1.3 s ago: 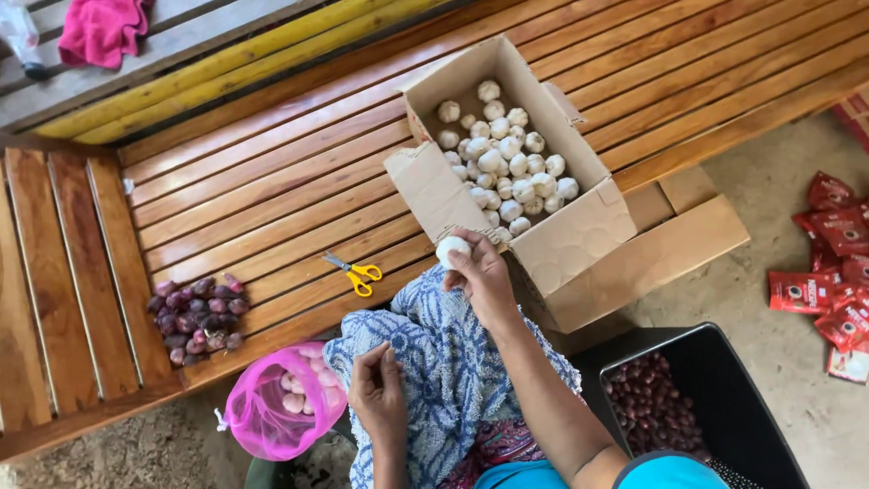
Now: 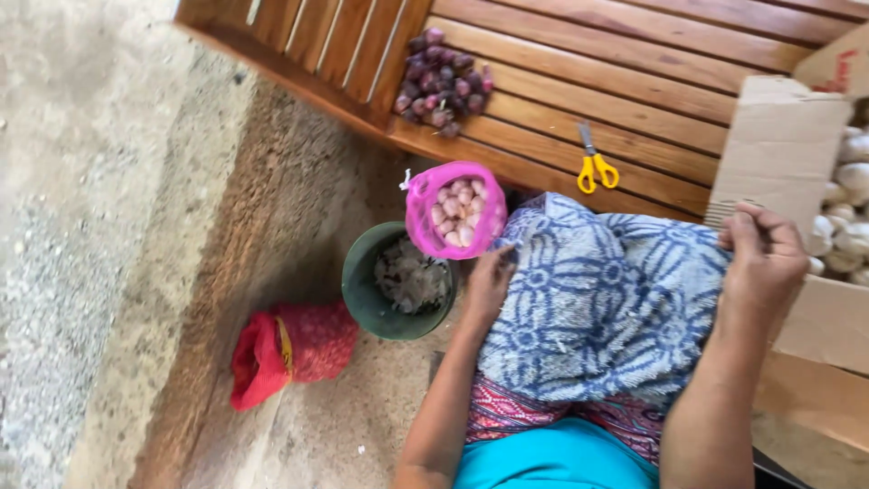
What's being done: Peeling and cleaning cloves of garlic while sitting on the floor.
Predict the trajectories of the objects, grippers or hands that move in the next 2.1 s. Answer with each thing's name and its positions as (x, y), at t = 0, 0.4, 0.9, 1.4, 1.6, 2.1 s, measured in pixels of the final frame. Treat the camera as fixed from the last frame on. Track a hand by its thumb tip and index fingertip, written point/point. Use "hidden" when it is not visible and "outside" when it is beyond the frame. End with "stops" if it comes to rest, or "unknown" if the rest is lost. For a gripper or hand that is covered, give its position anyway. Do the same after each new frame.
white garlic bulb: hidden hidden hidden (479, 195) (480, 207) (433, 275)
left hand: (512, 265)/(506, 243) (462, 225)/(467, 211) (496, 199)/(487, 185) (479, 189)/(478, 187) (468, 205)/(471, 189) (415, 279)/(417, 256)
right hand: (736, 220)/(739, 210) (738, 212)/(736, 207) (713, 201)/(713, 195) (686, 200)/(692, 194) (672, 198)/(686, 185) (462, 266)/(464, 230)

